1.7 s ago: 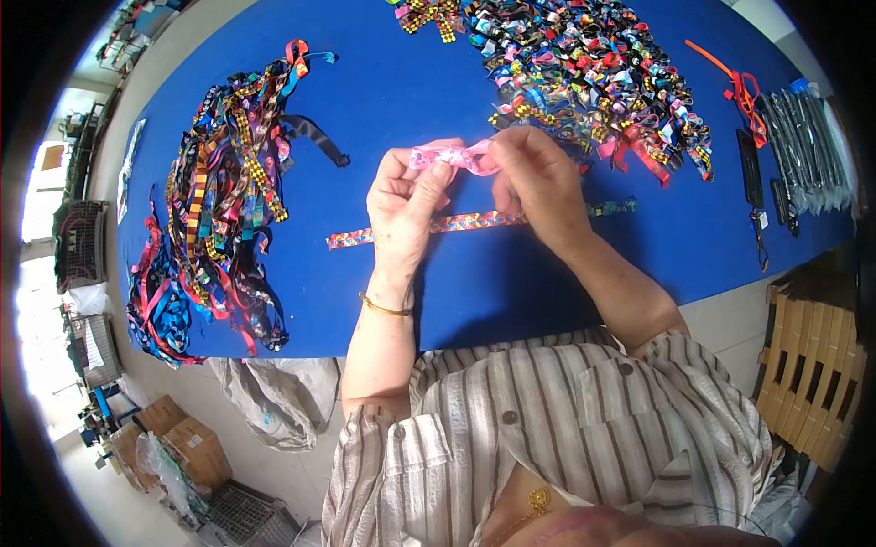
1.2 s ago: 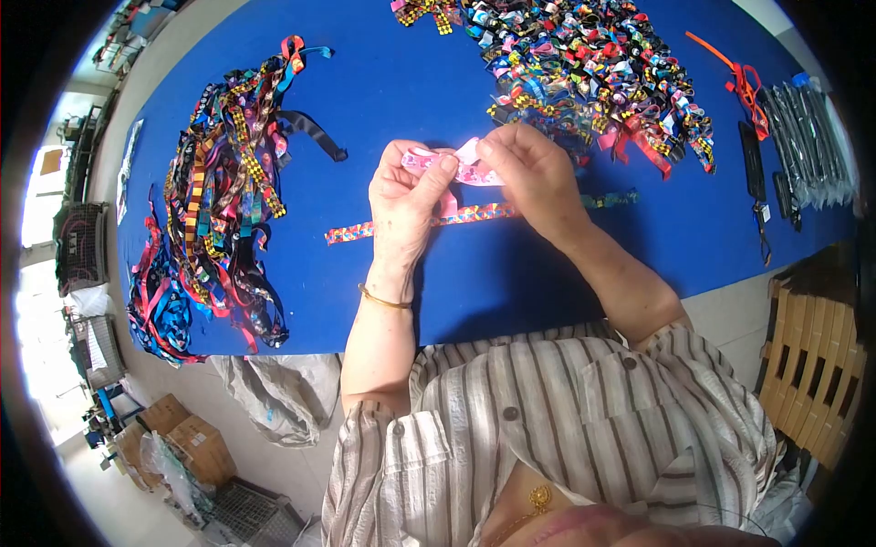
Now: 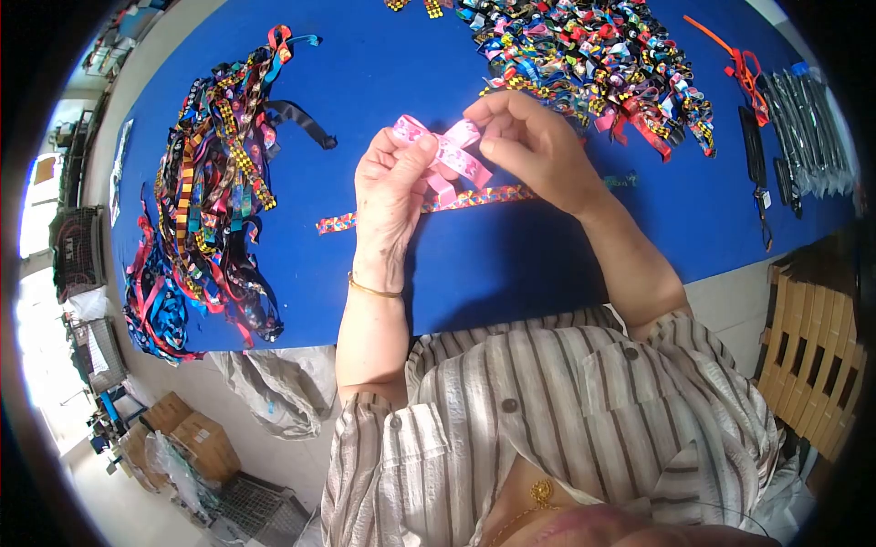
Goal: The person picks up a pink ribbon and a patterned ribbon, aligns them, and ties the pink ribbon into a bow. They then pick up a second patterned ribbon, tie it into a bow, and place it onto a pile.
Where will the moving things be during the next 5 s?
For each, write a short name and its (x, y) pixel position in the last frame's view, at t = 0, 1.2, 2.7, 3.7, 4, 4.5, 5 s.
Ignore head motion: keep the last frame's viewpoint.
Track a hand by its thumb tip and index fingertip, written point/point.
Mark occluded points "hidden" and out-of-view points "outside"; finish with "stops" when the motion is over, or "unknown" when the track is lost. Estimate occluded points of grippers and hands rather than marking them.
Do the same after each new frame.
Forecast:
pink patterned ribbon bow: (443, 150) (449, 144) (444, 142) (468, 149) (463, 142) (462, 151) (452, 141)
left hand: (424, 138)/(419, 136) (443, 144)/(431, 147) (452, 147)/(456, 129) (461, 156)/(462, 152) (450, 147)/(453, 146) (452, 154)/(449, 148) (435, 140)/(443, 141)
right hand: (483, 138)/(477, 127) (471, 148)/(472, 130) (474, 137)/(463, 139) (482, 128)/(489, 132) (477, 152)/(477, 145) (480, 156)/(481, 151) (496, 137)/(475, 106)

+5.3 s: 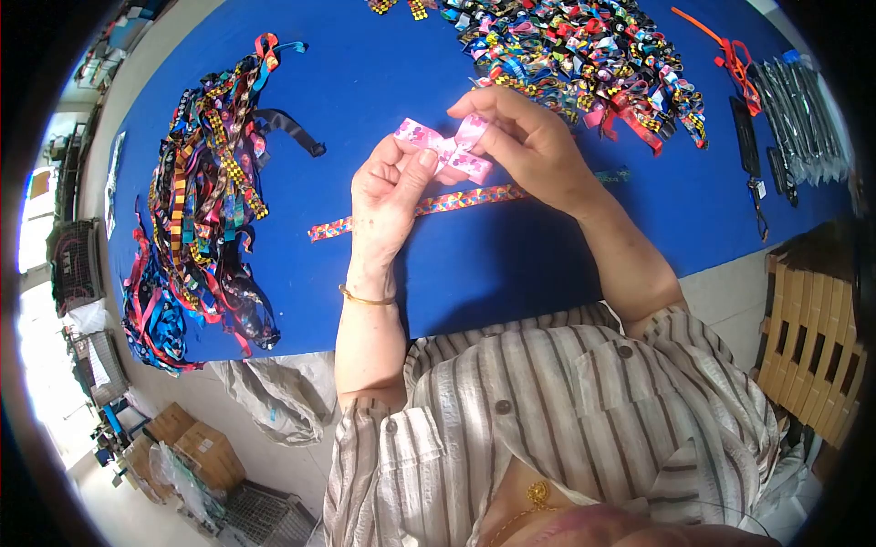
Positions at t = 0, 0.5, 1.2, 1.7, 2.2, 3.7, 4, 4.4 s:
pink patterned ribbon bow: (448, 148) (445, 148) (445, 154) (444, 164) (436, 165) (433, 146) (410, 138) (433, 144)
left hand: (430, 151)/(441, 145) (410, 153)/(429, 143) (427, 152)/(429, 155) (412, 145)/(429, 166) (388, 139)/(433, 170) (430, 150)/(433, 151) (410, 142)/(410, 139) (431, 147)/(432, 143)
right hand: (478, 135)/(458, 115) (478, 128)/(464, 107) (475, 133)/(464, 130) (461, 140)/(456, 138) (459, 139)/(454, 142) (460, 140)/(458, 147) (457, 164)/(462, 162) (467, 135)/(474, 111)

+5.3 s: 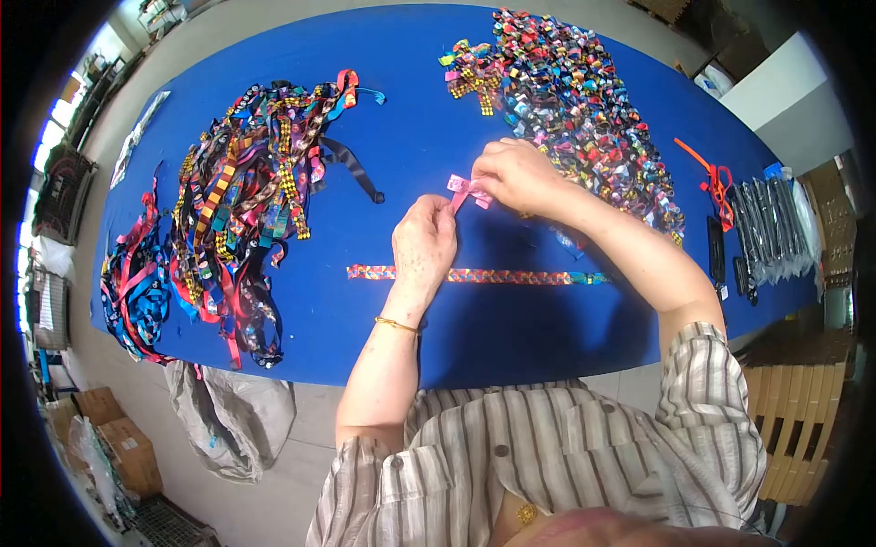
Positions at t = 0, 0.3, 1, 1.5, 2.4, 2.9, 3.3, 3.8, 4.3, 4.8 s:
pink patterned ribbon bow: (469, 189) (461, 161) (467, 132) (477, 100) (477, 91) (478, 86) (478, 86) (473, 85) stops
right hand: (479, 182)/(482, 177) (464, 156)/(467, 151) (471, 127)/(475, 122) (481, 99)/(488, 96) (486, 85)/(487, 83) (489, 79)/(492, 78) (488, 81)/(487, 79) (489, 105)/(486, 102) (491, 100)/(489, 101) (470, 96)/(476, 97)

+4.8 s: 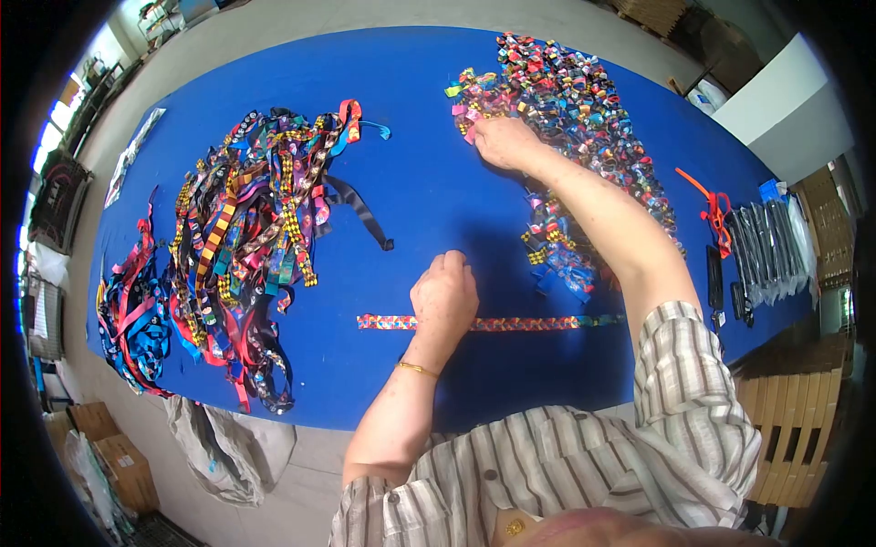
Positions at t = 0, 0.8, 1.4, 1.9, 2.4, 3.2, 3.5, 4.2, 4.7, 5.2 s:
multicolored geometric patterned ribbon: (494, 324) (488, 323) (520, 311) (532, 299) (520, 305) (526, 305) (498, 303) (511, 299) stops
left hand: (465, 268)/(460, 263) (465, 266)/(460, 265) (519, 302)/(510, 293) (546, 309)/(542, 308) (538, 311)/(533, 312) (521, 315)/(517, 308) (439, 315)/(438, 310) (515, 309)/(515, 299) (518, 317)/(517, 306) (518, 317)/(519, 309)
right hand: (480, 135)/(485, 135) (512, 337)/(511, 329) (541, 310)/(546, 307) (577, 296)/(578, 292) (572, 292)/(555, 293) (583, 304)/(578, 317) (570, 305)/(566, 317) (547, 315)/(528, 326) (542, 327)/(509, 295) (531, 332)/(504, 296)

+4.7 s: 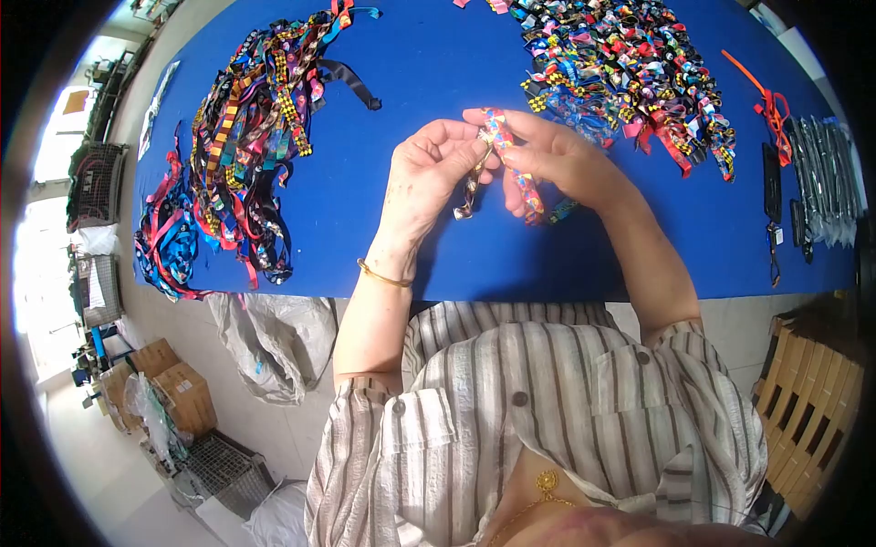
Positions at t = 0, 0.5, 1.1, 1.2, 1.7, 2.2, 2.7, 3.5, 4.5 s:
multicolored geometric patterned ribbon: (501, 139) (500, 143) (493, 150) (493, 154) (505, 172) (480, 151) (469, 146) (461, 136) (503, 144)
left hand: (482, 144)/(486, 136) (485, 146)/(492, 141) (489, 154)/(492, 158) (484, 150)/(489, 153) (501, 161)/(500, 166) (460, 132)/(465, 141) (438, 120)/(447, 124) (432, 108)/(442, 109) (500, 140)/(506, 151)
right hand: (505, 151)/(470, 121) (498, 162)/(470, 125) (491, 172)/(466, 134) (494, 173)/(470, 132) (498, 140)/(491, 140) (492, 150)/(490, 152) (486, 179)/(491, 177) (502, 114)/(490, 125) (518, 122)/(498, 139)

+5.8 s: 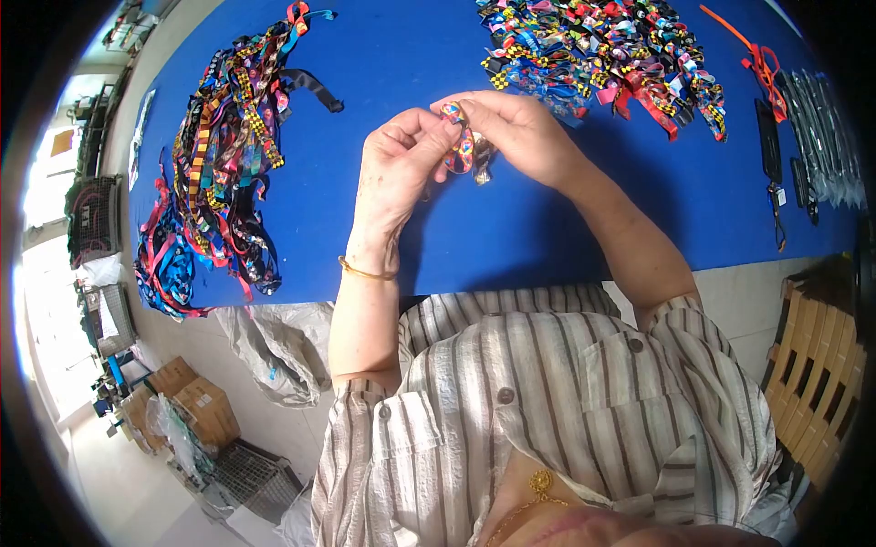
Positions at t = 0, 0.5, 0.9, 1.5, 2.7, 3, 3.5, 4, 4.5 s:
multicolored geometric patterned ribbon: (464, 139) (459, 137) (456, 134) (439, 114) (444, 124) (441, 125) (450, 122) (450, 117) (454, 123)
left hand: (452, 124)/(454, 139) (448, 123)/(451, 141) (448, 112)/(450, 132) (396, 103)/(414, 109) (407, 93)/(431, 93) (410, 94)/(433, 94) (431, 101)/(441, 105) (437, 106)/(434, 106) (453, 121)/(458, 116)
right hand: (461, 109)/(436, 109) (463, 119)/(455, 116) (461, 123)/(460, 128) (486, 79)/(480, 86) (479, 89)/(468, 95) (480, 89)/(467, 97) (476, 94)/(467, 108) (467, 105)/(459, 115) (466, 116)/(465, 106)

